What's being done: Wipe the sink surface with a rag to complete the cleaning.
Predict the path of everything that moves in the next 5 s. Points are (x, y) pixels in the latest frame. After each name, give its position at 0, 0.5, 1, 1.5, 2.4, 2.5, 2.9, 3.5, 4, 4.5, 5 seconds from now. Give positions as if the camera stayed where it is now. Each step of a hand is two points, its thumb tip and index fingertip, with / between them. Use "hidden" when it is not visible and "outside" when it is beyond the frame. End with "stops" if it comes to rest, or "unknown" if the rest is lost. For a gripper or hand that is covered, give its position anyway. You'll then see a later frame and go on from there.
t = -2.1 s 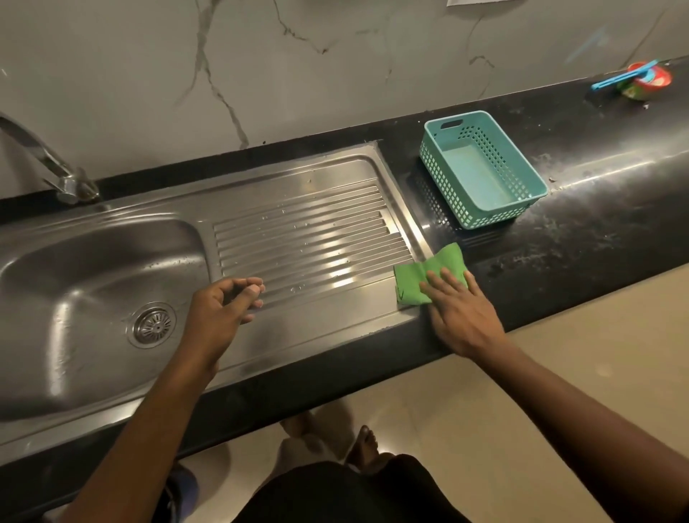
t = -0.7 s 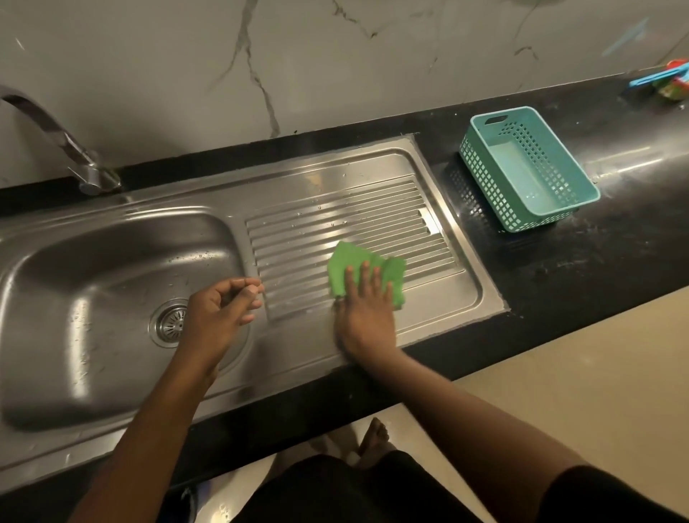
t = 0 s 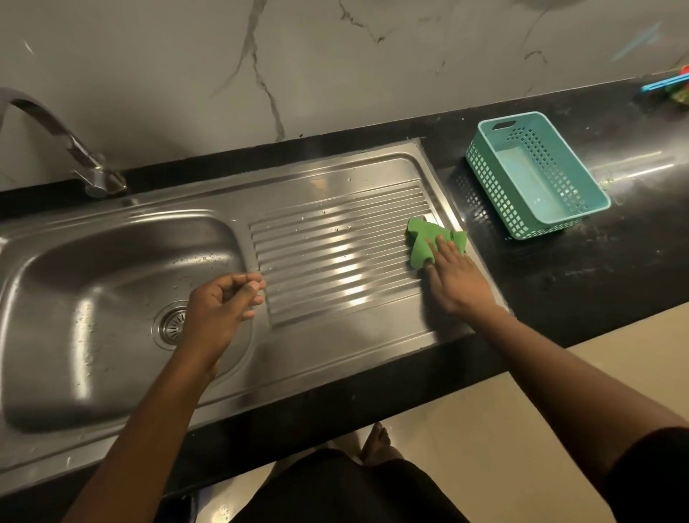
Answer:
green cleaning rag: (433, 240) (274, 288) (403, 243) (293, 268) (281, 266) (258, 279) (415, 215) (252, 278) (424, 171) (271, 243) (410, 205)
left hand: (252, 283)/(259, 276) (252, 272)/(259, 266) (242, 269)/(250, 263) (234, 268)/(242, 261) (231, 259)/(240, 253) (230, 257)/(237, 251) (223, 262)/(232, 255) (227, 248)/(235, 242) (217, 251)/(224, 244) (218, 251)/(226, 245) (218, 256)/(225, 250)
right hand: (427, 263)/(431, 238) (248, 327)/(249, 297) (402, 267)/(400, 241) (272, 299)/(289, 267) (266, 297)/(273, 270) (243, 312)/(243, 286) (412, 236)/(415, 217) (246, 286)/(251, 289) (421, 189)/(424, 176) (254, 266)/(258, 243) (409, 227)/(411, 212)

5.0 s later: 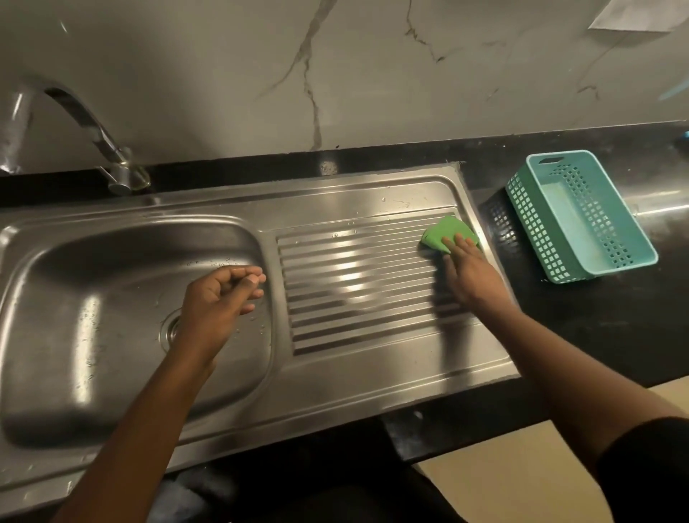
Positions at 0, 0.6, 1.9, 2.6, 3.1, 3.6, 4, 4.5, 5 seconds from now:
green cleaning rag: (448, 235) (277, 281) (368, 236) (301, 272) (397, 279) (443, 286) (282, 316) (387, 259) (424, 189)
left hand: (251, 278)/(258, 271) (252, 267)/(259, 259) (231, 283)/(240, 274) (237, 284)/(245, 275) (222, 284)/(233, 275) (230, 297)/(238, 288) (234, 296)/(243, 285) (221, 291)/(228, 282) (229, 295)/(238, 284)
right hand: (445, 259)/(447, 242) (293, 278)/(293, 288) (357, 259)/(350, 238) (270, 297)/(270, 273) (418, 254)/(407, 264) (419, 314)/(442, 288) (287, 363)/(277, 333) (405, 251)/(387, 242) (418, 206)/(430, 185)

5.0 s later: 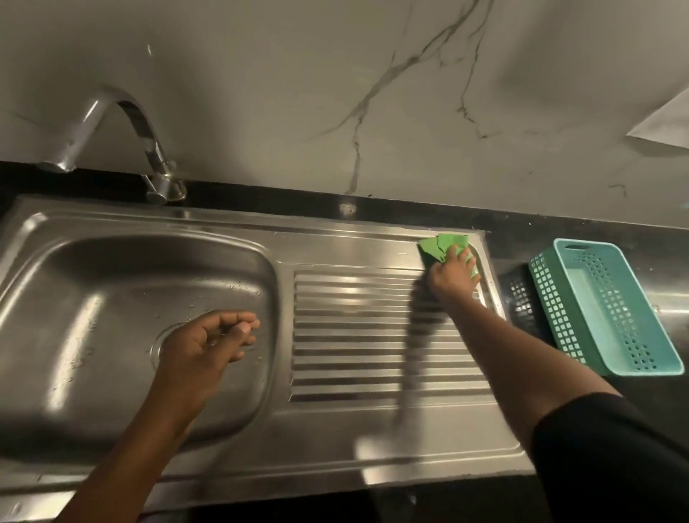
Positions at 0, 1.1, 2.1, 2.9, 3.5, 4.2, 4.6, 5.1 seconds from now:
green cleaning rag: (448, 251) (490, 223) (363, 256) (271, 227) (98, 235) (189, 221) (35, 222) outside
left hand: (240, 327)/(252, 317) (256, 314)/(267, 305) (218, 334)/(230, 323) (83, 350)/(94, 337) outside outside outside outside
right hand: (440, 267)/(454, 249) (483, 239)/(485, 235) (378, 242)/(365, 243) (242, 241)/(263, 215) (85, 269)/(88, 231) (165, 239)/(183, 209) outside/(12, 210) outside

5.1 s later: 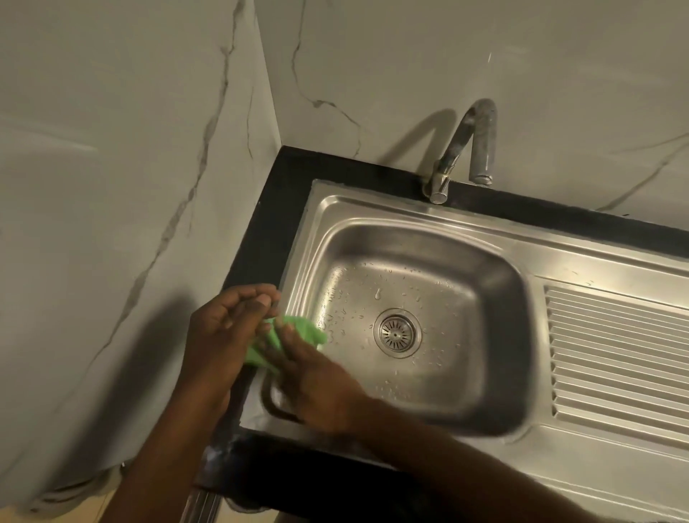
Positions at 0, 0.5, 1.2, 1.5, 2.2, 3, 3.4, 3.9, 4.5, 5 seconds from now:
green cleaning rag: (284, 340) (304, 251) (280, 382) (328, 408) (311, 230) (430, 232) (305, 236) (283, 414) (556, 489) (535, 474)
left hand: (263, 297)/(272, 288) (235, 313)/(245, 302) (257, 305)/(266, 296) (268, 291)/(279, 282) (262, 280)/(274, 272) (258, 291)/(269, 285) (236, 303)/(248, 295) (266, 325)/(278, 316) (378, 393)/(389, 384) (407, 436)/(419, 424)
right hand: (280, 378)/(264, 337) (300, 279)/(303, 244) (285, 418)/(263, 383) (343, 439)/(314, 407) (305, 261)/(311, 227) (407, 247)/(418, 219) (296, 262)/(292, 234) (284, 462)/(266, 420) outside/(537, 485) (518, 511)/(505, 456)

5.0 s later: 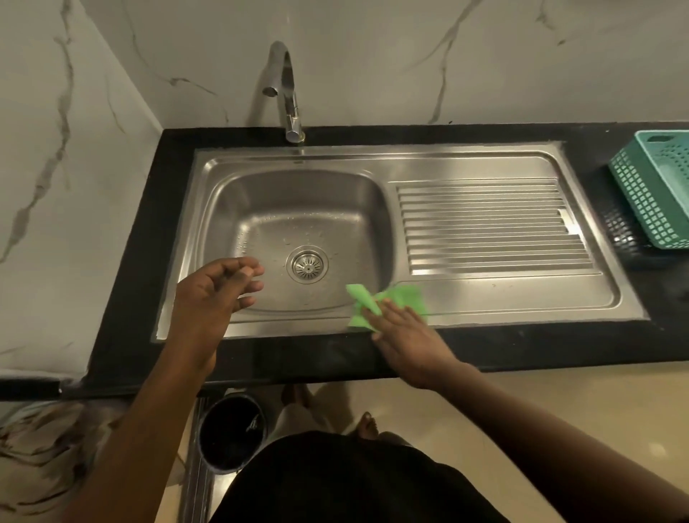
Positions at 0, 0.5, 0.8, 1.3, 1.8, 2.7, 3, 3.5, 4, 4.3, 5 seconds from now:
green cleaning rag: (385, 305) (358, 291) (401, 250) (320, 294) (213, 243) (222, 284) (242, 210) (247, 289) (344, 219) (317, 217) (311, 216)
left hand: (244, 270)/(254, 262) (244, 262)/(254, 255) (235, 254)/(244, 246) (211, 244)/(219, 237) (155, 233)/(159, 223) (164, 221)/(171, 212) (168, 228)/(176, 222) (176, 217)/(184, 211) (196, 226)/(202, 217) (185, 229)/(194, 221) (202, 230)/(212, 224)
right hand: (376, 333)/(365, 302) (353, 319)/(342, 295) (404, 276)/(390, 257) (301, 304)/(307, 308) (200, 244)/(189, 256) (221, 244)/(198, 276) (231, 198)/(219, 208) (257, 310)/(240, 294) (339, 231)/(346, 214) (296, 231)/(312, 215) (309, 233)/(305, 215)

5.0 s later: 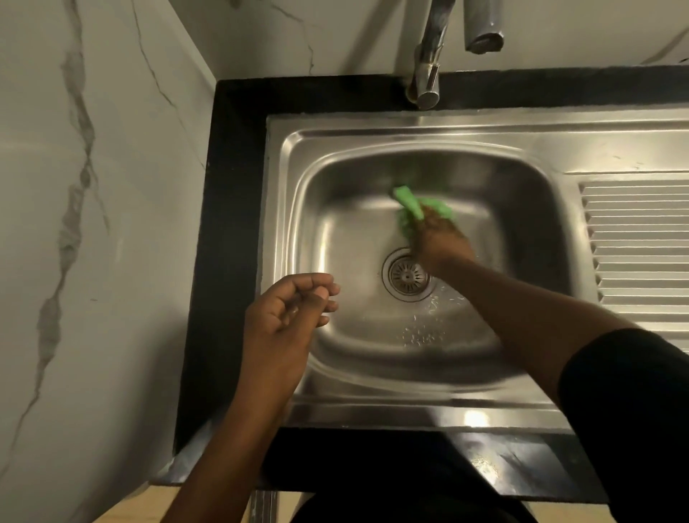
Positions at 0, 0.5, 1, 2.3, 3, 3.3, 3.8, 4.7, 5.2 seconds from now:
green cleaning rag: (420, 209) (478, 182) (341, 192) (412, 169) (328, 217) (327, 315) (396, 285) (508, 245) hidden
left hand: (317, 290)/(330, 279) (312, 288)/(323, 279) (314, 283)/(327, 275) (343, 262)/(357, 253) (268, 281)/(281, 269) (288, 267)/(300, 256) (292, 282)/(305, 271) (298, 283)/(311, 271) (300, 296)/(314, 287)
right hand: (417, 234)/(411, 206) (487, 178)/(487, 169) (340, 177)/(327, 174) (431, 157)/(431, 143) (316, 243)/(315, 219) (330, 334)/(330, 334) (376, 270)/(386, 265) (497, 273)/(491, 270) (514, 309)/(507, 309)

